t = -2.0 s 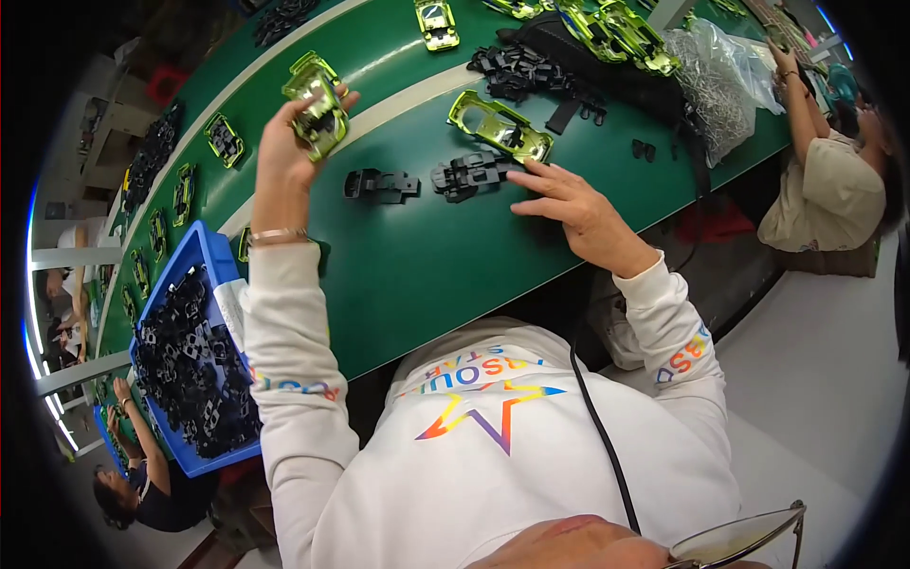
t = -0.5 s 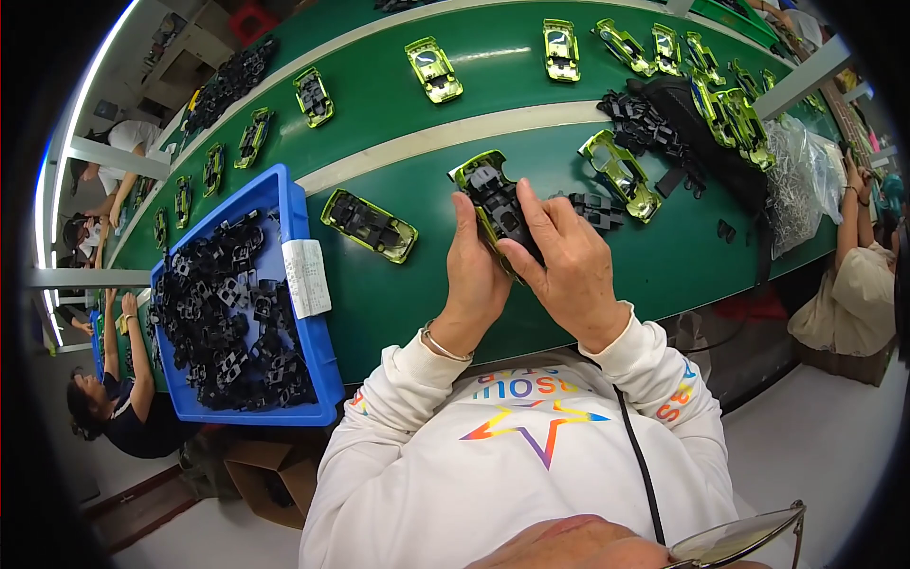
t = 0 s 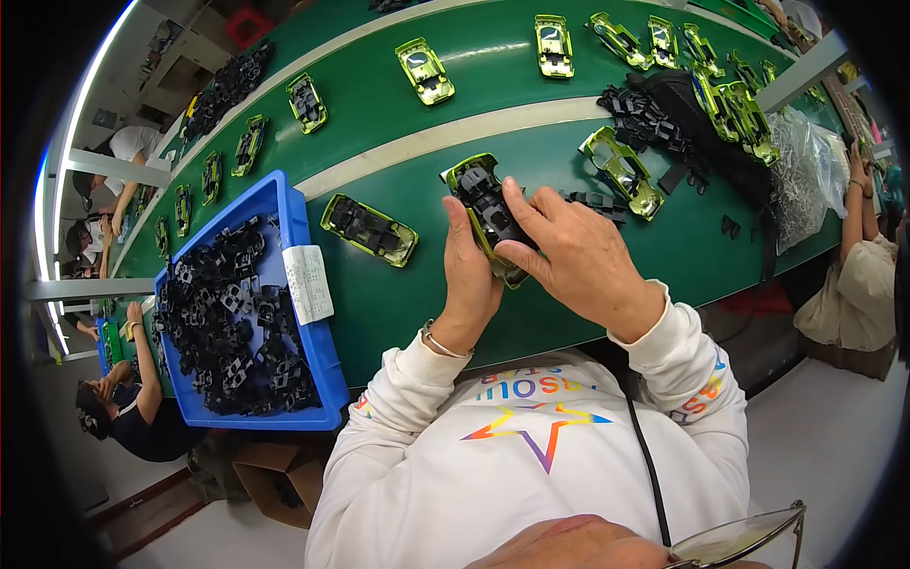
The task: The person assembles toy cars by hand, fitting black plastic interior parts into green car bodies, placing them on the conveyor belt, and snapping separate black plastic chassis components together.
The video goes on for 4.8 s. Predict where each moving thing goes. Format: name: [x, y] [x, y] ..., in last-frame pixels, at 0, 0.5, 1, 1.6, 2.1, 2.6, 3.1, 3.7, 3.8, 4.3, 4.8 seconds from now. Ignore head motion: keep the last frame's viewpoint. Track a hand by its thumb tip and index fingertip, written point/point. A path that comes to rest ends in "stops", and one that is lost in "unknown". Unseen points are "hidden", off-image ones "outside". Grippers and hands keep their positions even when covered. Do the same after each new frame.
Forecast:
green toy car body: [486, 216] [498, 219] [500, 223] [517, 195] [535, 203] [498, 239] [513, 226] [329, 97] [339, 89] [312, 102] [312, 102]
green toy car body: [424, 71] [424, 71] [424, 71] [424, 71] [424, 71] [424, 71] [424, 71] [424, 71] [424, 71] [424, 71] [379, 81]
black plastic car interior: [491, 208] [501, 210] [497, 209] [509, 188] [532, 193] [494, 231] [512, 214] [328, 94] [339, 86] [328, 92] [313, 100]
black plastic car interior: [495, 196] [495, 196] [495, 196] [495, 196] [495, 196] [495, 196] [495, 196] [495, 196] [495, 196] [495, 197] [508, 263]
small black plastic part: hidden hidden hidden hidden [693, 176] [507, 222] [511, 206] hidden hidden hidden hidden
left hand: [442, 200]/[496, 187] [447, 203]/[507, 189] [474, 211]/[509, 196] [507, 193]/[497, 150] [488, 163]/[535, 157] [494, 222]/[500, 189] [509, 226]/[506, 169] [323, 91]/[311, 87] [333, 85]/[324, 81] [378, 70]/[354, 62] [424, 80]/[402, 81]
right hand: [507, 249]/[516, 187] [510, 245]/[526, 185] [515, 260]/[520, 193] [664, 214]/[665, 192] [697, 180]/[702, 171] [534, 240]/[520, 225] [527, 222]/[531, 173] [605, 233]/[599, 212] [581, 232]/[575, 210] [516, 205]/[519, 182] [544, 283]/[535, 263]

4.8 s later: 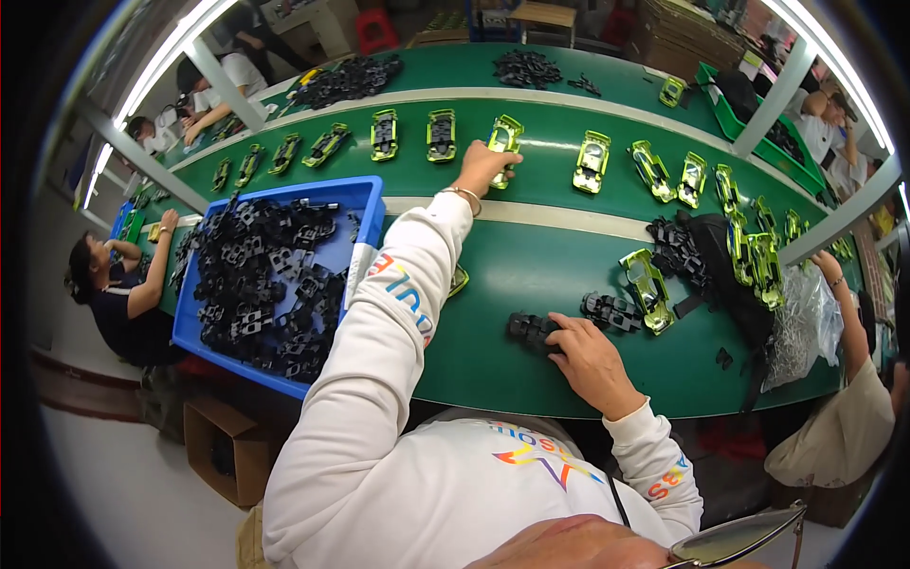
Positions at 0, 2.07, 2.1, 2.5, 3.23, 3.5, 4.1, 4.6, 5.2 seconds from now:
green toy car body: [502, 148] [531, 267] [535, 269] [539, 278] [559, 272] [558, 277] [543, 284] [563, 288] [550, 283]
black plastic car interior: [536, 331] [533, 256] [536, 258] [537, 267] [550, 263] [549, 268] [539, 277] [561, 281] [550, 277]
small black plastic part: hidden hidden hidden hidden hidden hidden [693, 290] [594, 281] [553, 273]
left hand: [522, 159]/[503, 152] [528, 247]/[542, 233] [530, 251]/[542, 235] [539, 260]/[547, 245] [562, 250]/[559, 253] [561, 255]/[560, 261] [548, 267]/[549, 265] [549, 270]/[562, 259] [539, 277]/[555, 259]
right hand: [557, 359]/[557, 339] [550, 287]/[561, 253] [546, 288]/[555, 257] [542, 288]/[551, 263] [706, 323]/[710, 314] [701, 302]/[703, 294] [698, 297]/[701, 290] [612, 295]/[606, 270] [568, 292]/[570, 287]

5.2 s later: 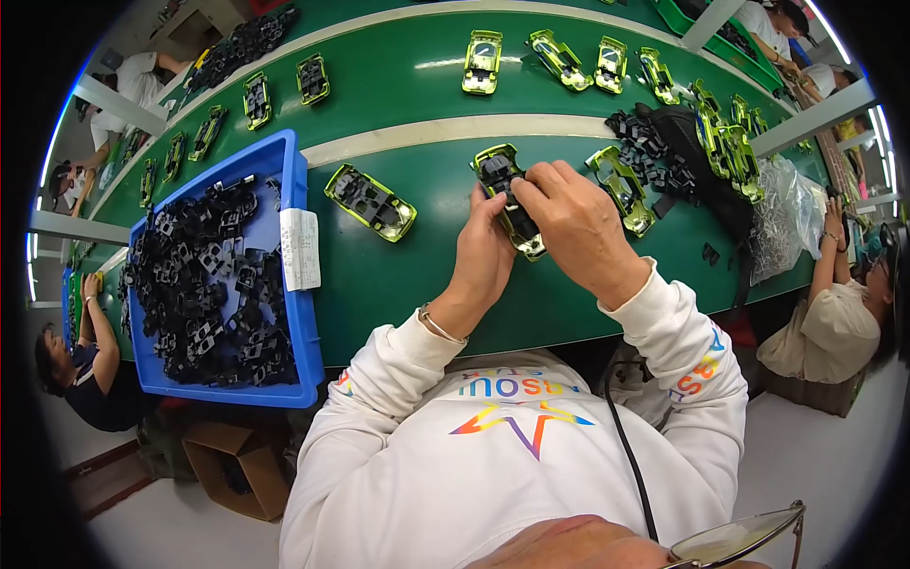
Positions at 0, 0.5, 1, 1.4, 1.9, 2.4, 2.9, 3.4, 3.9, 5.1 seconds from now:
green toy car body: [510, 201] [512, 199] [517, 206] [512, 194] [381, 55] [368, 56] stops
green toy car body: [482, 61] [482, 61] [482, 61] [482, 61] [482, 61] [482, 61] [465, 89] [496, 192] [476, 191] [481, 199]
black plastic car interior: [508, 193] [509, 192] [515, 195] [511, 184] [381, 53] [368, 54] stops
black plastic car interior: [599, 220] [599, 220] [599, 220] [599, 220] [581, 217] [585, 211] [589, 224] [497, 186] [477, 183] [479, 189]
left hand: [495, 196]/[508, 172] [498, 194]/[506, 166] [506, 211]/[510, 173] [501, 193]/[504, 160] [374, 52]/[374, 48] [446, 40]/[418, 27] [486, 80]/[453, 72] [448, 164]/[491, 155] [436, 176]/[483, 163] [449, 181]/[483, 173]
right hand: [533, 207]/[535, 201] [540, 198]/[529, 178] [535, 209]/[531, 183] [521, 193]/[521, 157] [585, 237]/[578, 227] [599, 222]/[601, 203] [604, 246]/[597, 210] [500, 225]/[512, 171] [482, 228]/[496, 173] [502, 235]/[497, 180]

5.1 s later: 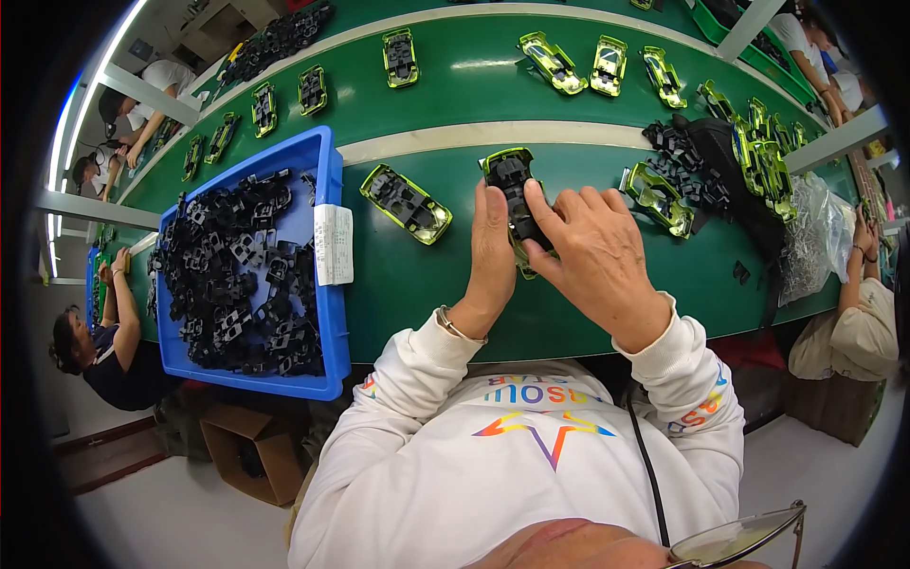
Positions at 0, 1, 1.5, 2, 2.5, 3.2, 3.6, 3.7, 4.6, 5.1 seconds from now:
green toy car body: [518, 208] [518, 209] [506, 204] [513, 214] [538, 223] [556, 237] [559, 253] [562, 244] [546, 212] [545, 210]
black plastic car interior: [516, 198] [516, 199] [506, 196] [512, 205] [537, 213] [556, 227] [559, 243] [563, 234] [548, 207] [545, 203]
left hand: [486, 187]/[520, 180] [506, 191]/[520, 179] [496, 188]/[510, 175] [506, 201]/[517, 187] [535, 204]/[538, 177] [557, 220]/[550, 179] [566, 235]/[555, 188] [570, 229]/[565, 193] [546, 191]/[548, 180] [544, 192]/[546, 173]
right hand: [537, 244]/[534, 189] [540, 238]/[539, 186] [535, 233]/[531, 184] [532, 246]/[525, 195] [545, 173]/[540, 172] [556, 185]/[553, 204] [560, 201]/[550, 210] [565, 195]/[554, 205] [696, 242]/[701, 224] [720, 275]/[725, 254]

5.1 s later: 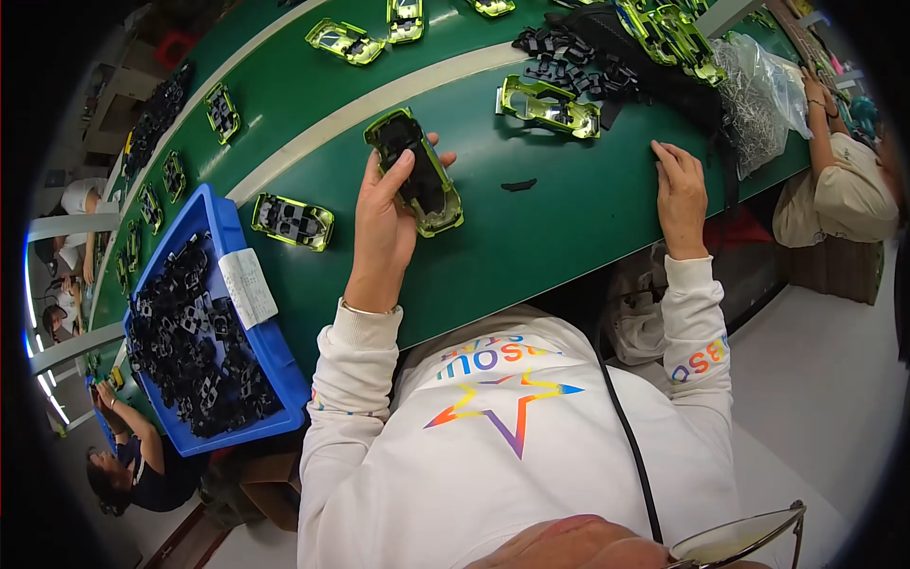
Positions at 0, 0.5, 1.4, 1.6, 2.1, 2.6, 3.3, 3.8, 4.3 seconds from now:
green toy car body: [414, 171] [409, 170] [400, 171] [404, 167] [414, 171] [333, 128] [236, 111] stops
green toy car body: [346, 41] [346, 41] [346, 41] [346, 41] [346, 41] [346, 41] [346, 41] [314, 45] [270, 111]
green toy car body: [549, 107] [549, 107] [549, 107] [549, 107] [549, 107] [549, 107] [542, 108] [524, 143] [512, 137]
black plastic car interior: [411, 164] [404, 164] [394, 164] [398, 161] [408, 162] [328, 122] [236, 108] stops
small black plastic part: [665, 167] [640, 176] [408, 170] [402, 164] [409, 166] hidden hidden hidden hidden
left hand: [408, 152]/[410, 131] [377, 156]/[398, 132] [401, 168]/[394, 138] [414, 171]/[395, 135] [417, 177]/[403, 140] [330, 120]/[330, 106] [232, 105]/[215, 110] [325, 59]/[307, 83] [307, 103]/[313, 98]
right hand: [660, 166]/[658, 141] [636, 174]/[637, 156] [421, 154]/[426, 151] [428, 158]/[433, 146] [431, 167]/[432, 141] [608, 179]/[591, 165] [595, 115]/[589, 95] [567, 153]/[565, 133] [502, 158]/[491, 144]

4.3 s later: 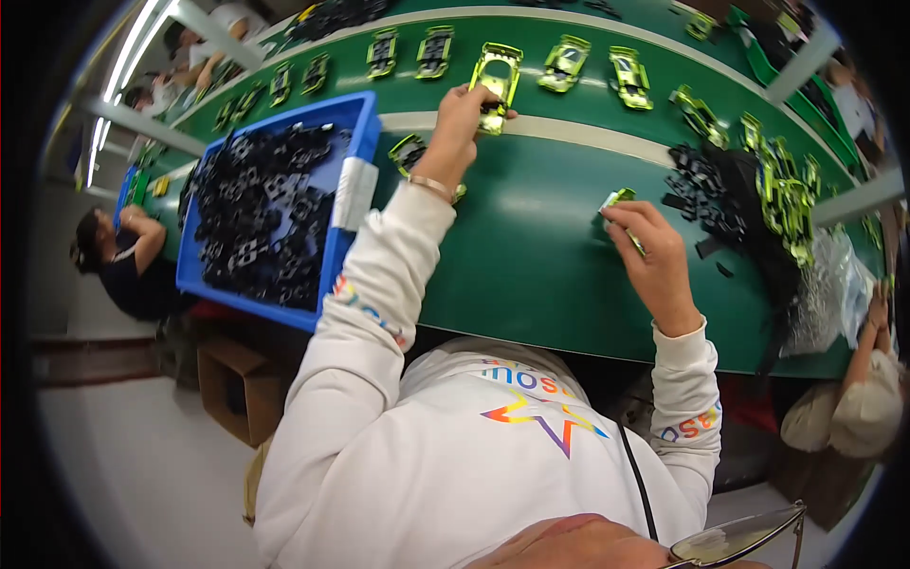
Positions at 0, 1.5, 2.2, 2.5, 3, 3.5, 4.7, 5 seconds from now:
green toy car body: [493, 85] [404, 290] [386, 271] [360, 224] [441, 166] [451, 137] [472, 151] [471, 148]
green toy car body: [624, 218] hidden [640, 231] stops
black plastic car interior: hidden hidden [256, 195] [485, 112] [560, 150] [525, 155] [510, 170] [509, 169]
bunch of black plastic car interiors: hidden hidden [245, 194] [515, 158] [548, 189] hidden [559, 164] [559, 164]
left hand: [483, 94]/[488, 93] [455, 261]/[464, 234] [434, 256]/[441, 231] [415, 235]/[423, 214] [459, 188]/[473, 174] [486, 153]/[500, 137] [476, 164]/[513, 155] [476, 163]/[511, 155]
right hand: [612, 228]/[610, 213] [310, 290]/[267, 243] [275, 208]/[260, 187] [485, 146]/[489, 125] [575, 165]/[568, 161] [543, 182]/[545, 141] [520, 206]/[534, 158] [516, 208]/[534, 158]

